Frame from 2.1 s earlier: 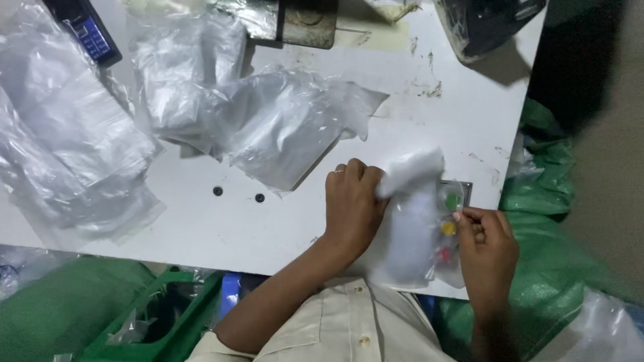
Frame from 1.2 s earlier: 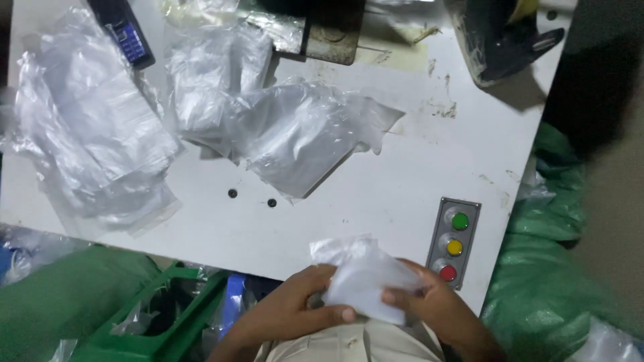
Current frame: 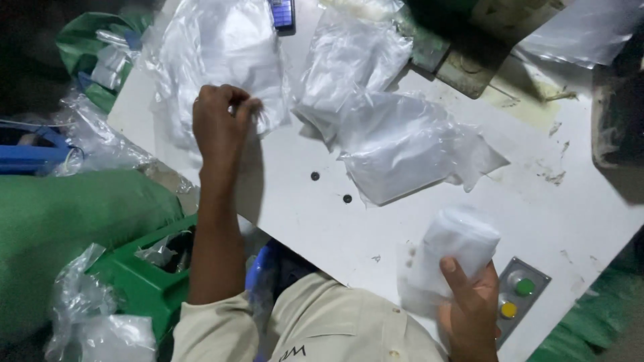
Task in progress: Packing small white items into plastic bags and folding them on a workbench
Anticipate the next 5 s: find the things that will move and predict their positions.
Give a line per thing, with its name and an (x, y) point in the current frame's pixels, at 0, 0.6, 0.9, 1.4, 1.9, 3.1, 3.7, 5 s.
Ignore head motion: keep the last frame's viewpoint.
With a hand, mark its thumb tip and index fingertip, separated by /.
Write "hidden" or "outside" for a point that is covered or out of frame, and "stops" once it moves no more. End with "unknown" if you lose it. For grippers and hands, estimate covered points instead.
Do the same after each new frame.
stack of small white plastic bags: (455, 251) (554, 220) stops
stack of small white plastic bags: (579, 32) (579, 32) (579, 32) outside outside (386, 318) (387, 250) (426, 251)
stack of small white plastic bags: hidden outside outside outside (453, 272) (440, 208) stops
left hand: (257, 100)/(246, 98) outside outside outside (434, 254)/(433, 245) (359, 320)/(365, 307) (380, 250)/(378, 273) (368, 206)/(372, 220)
right hand: (447, 260)/(455, 235) (591, 178)/(624, 154) outside/(618, 50) (612, 25)/outside outside (421, 331)/(385, 308) (382, 284)/(420, 243) (418, 245)/(426, 235)

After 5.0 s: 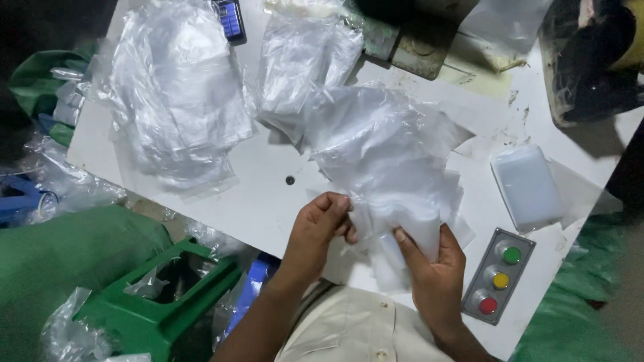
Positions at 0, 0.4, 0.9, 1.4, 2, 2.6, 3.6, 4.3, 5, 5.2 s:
stack of small white plastic bags: (408, 236) (397, 240) (425, 240) (386, 245) (385, 230) (374, 148) (374, 134) stops
stack of small white plastic bags: (413, 186) (413, 186) (413, 186) (413, 186) (413, 186) (413, 186) (409, 304) (424, 236) (447, 254) (446, 249)
clear plastic packing bag: (354, 216) (349, 209) (367, 224) (363, 218) (381, 221) (377, 143) (374, 131) stops
clear plastic packing bag: hidden hidden hidden hidden hidden hidden hidden hidden (213, 88) (253, 124)
left hand: (345, 200)/(351, 213) (335, 193)/(342, 200) (358, 211)/(358, 219) (368, 216)/(371, 220) (390, 238)/(384, 230) (379, 248)/(373, 230) (402, 315)/(405, 304) (391, 261)/(378, 229) (213, 111)/(212, 125) (269, 155)/(265, 148)
right hand: (399, 231)/(406, 220) (389, 249)/(393, 236) (415, 248)/(431, 222) (384, 265)/(394, 247) (407, 255)/(406, 223) (447, 177)/(460, 149) (430, 303)/(433, 291) (422, 259)/(430, 246) (445, 270)/(447, 229) (429, 259)/(439, 239)

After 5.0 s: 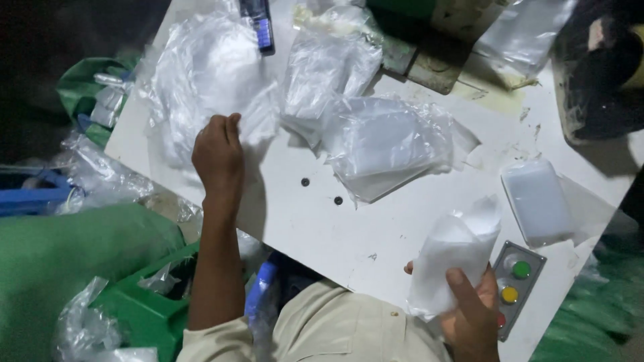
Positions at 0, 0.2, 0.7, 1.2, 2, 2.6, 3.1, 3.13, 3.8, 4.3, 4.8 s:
stack of small white plastic bags: (455, 259) (454, 255) (455, 242) (449, 257) (461, 222) (449, 222) (432, 277) (432, 279) (459, 240) (459, 231) (489, 240)
clear plastic packing bag: (240, 96) (274, 129) (405, 226) (430, 230) (452, 219) (449, 222) (431, 277) (432, 279) (457, 240) (458, 231) (488, 240)
left hand: (238, 117)/(236, 130) (287, 158)/(283, 151) (394, 210)/(395, 222) (461, 256)/(454, 247) (454, 247)/(468, 222) (433, 216)/(439, 207) (434, 261)/(424, 250) (434, 261)/(425, 249) (436, 251)/(439, 253) (453, 251)/(451, 252) (486, 251)/(484, 253)
right hand: (452, 272)/(455, 235) (437, 263)/(447, 244) (440, 251)/(448, 245) (453, 257)/(464, 233) (487, 239)/(487, 230) (405, 283)/(427, 253) (438, 276)/(444, 263) (440, 275)/(444, 259) outside outside (488, 253)/(494, 261)

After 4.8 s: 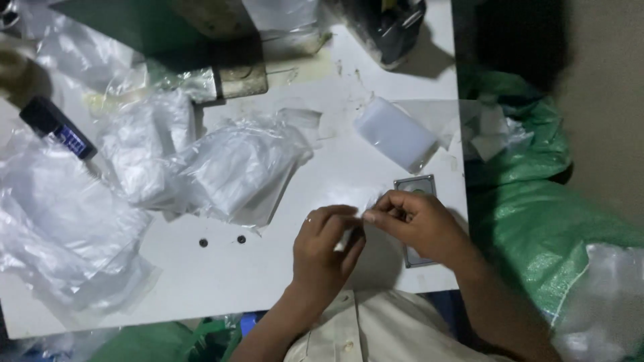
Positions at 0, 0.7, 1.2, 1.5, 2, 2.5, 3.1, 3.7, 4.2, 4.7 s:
stack of small white plastic bags: (396, 135) (396, 135) (395, 140) (330, 216) (338, 227) (315, 248) (321, 231) (333, 227) (349, 205) (338, 195)
stack of small white plastic bags: (357, 206) (496, 142) hidden hidden hidden hidden hidden hidden hidden hidden
clear plastic packing bag: (357, 206) (496, 142) hidden hidden hidden hidden hidden hidden hidden hidden
clear plastic packing bag: hidden hidden hidden hidden hidden (181, 225) (302, 219) (335, 226) (349, 203) (340, 194)
left hand: (355, 219)/(353, 223) (343, 231)/(346, 228) (324, 238)/(328, 235) (318, 243)/(319, 207) (117, 224)/(109, 230) (214, 236)/(207, 233) (316, 221)/(315, 231) (387, 271)/(377, 259) (354, 236)/(345, 200) (326, 209)/(324, 200)
right hand: (366, 215)/(377, 217) (493, 155)/(498, 146) (389, 139)/(408, 120) (348, 209)/(364, 204) (332, 241)/(331, 225) (315, 255)/(319, 226) (348, 248)/(341, 234) (373, 234)/(369, 232) (354, 217)/(373, 191) (343, 267)/(345, 238)

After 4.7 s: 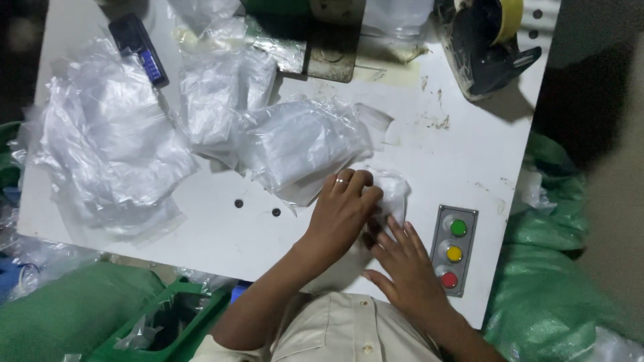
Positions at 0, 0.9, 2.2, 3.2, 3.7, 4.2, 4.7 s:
stack of small white plastic bags: (387, 198) (377, 261) (377, 208) outside hidden hidden hidden
stack of small white plastic bags: (395, 20) (395, 20) (395, 20) (395, 20) (395, 20) outside (476, 131)
stack of small white plastic bags: (206, 15) (206, 15) (206, 15) (206, 15) (206, 15) outside (319, 92)
clear plastic packing bag: (387, 198) (377, 262) (376, 208) outside hidden hidden hidden
left hand: (371, 208)/(373, 199) (369, 246)/(364, 241) (379, 235)/(377, 235) (362, 180)/(367, 174) outside/(156, 8) outside (300, 154)/(294, 139)
right hand: (368, 268)/(377, 241) (383, 259)/(384, 244) (531, 75)/(543, 96) (621, 243)/(638, 259) (450, 96)/(449, 80) outside (480, 151)/(517, 140)

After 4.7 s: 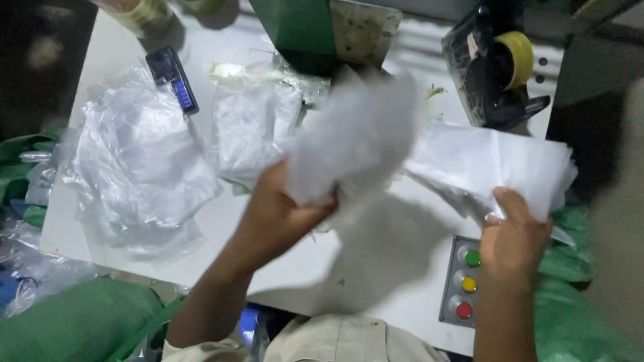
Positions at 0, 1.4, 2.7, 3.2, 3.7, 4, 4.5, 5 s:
stack of small white plastic bags: (493, 171) (374, 329) (491, 243) (367, 309) (428, 251) (418, 242) (427, 249) (440, 245)
stack of small white plastic bags: (354, 136) (381, 234) stops
small clear plastic bag: hidden hidden (321, 249) (321, 249) (285, 276) (207, 347) outside hidden
left hand: (337, 193)/(330, 178) (364, 342)/(355, 330) (318, 281)/(267, 259) (366, 310)/(370, 262) (265, 280)/(260, 276) (201, 322)/(185, 325) (367, 298)/(368, 303) (365, 306)/(355, 315)
right hand: (496, 189)/(530, 178) (404, 343)/(385, 321) (520, 247)/(539, 223) (378, 326)/(392, 273) (438, 249)/(428, 229) (420, 239)/(423, 214) (418, 239)/(422, 213) (435, 231)/(446, 204)

